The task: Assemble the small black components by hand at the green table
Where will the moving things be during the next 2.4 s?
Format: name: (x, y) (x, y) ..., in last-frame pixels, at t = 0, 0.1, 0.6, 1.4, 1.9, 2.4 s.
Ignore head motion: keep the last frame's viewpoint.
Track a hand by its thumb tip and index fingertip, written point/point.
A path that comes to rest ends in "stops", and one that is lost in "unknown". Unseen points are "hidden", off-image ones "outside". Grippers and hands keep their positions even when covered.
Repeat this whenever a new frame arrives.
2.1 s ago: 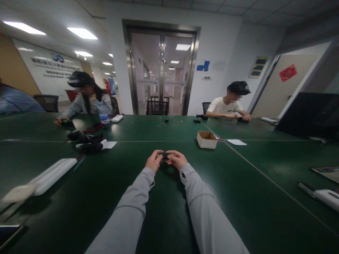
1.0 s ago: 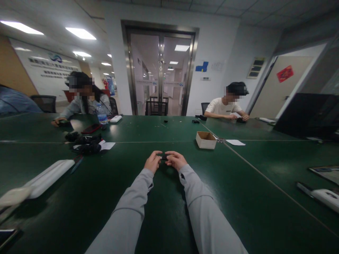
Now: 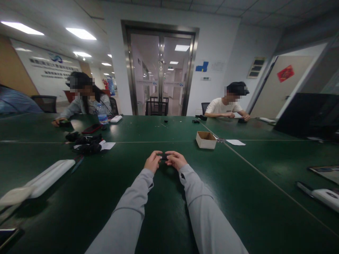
right hand: (167, 157)/(166, 153) (167, 157)/(166, 153) (167, 157)/(166, 153) (166, 157)/(166, 153) (166, 157)/(166, 153) (161, 165)/(163, 161)

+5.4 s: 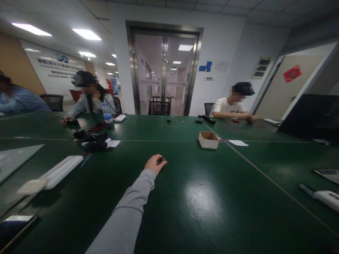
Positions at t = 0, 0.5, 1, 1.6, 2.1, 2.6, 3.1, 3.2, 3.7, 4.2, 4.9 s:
small black component with metal end: (160, 160) (160, 160) (163, 156) (162, 153) (167, 155) stops
left hand: (166, 162)/(164, 160) (166, 162)/(163, 158) (166, 155)/(165, 154) (162, 151)/(160, 150) (164, 153)/(162, 153) (163, 152)/(161, 158) (160, 151)/(159, 162) (160, 151)/(159, 162) (164, 155)/(162, 155) (164, 153)/(163, 156) (161, 153)/(161, 150)

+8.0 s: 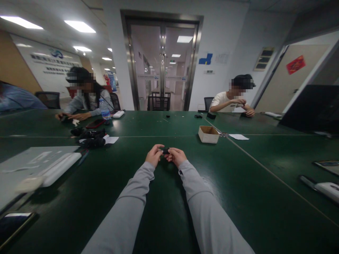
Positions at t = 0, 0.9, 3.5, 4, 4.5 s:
small black component with metal end: (165, 151) (166, 150) (237, 182) (170, 153) (168, 156)
right hand: (167, 150)/(168, 149) (168, 150)/(168, 149) (229, 184)/(227, 181) (164, 156)/(166, 155) (163, 159)/(165, 156)

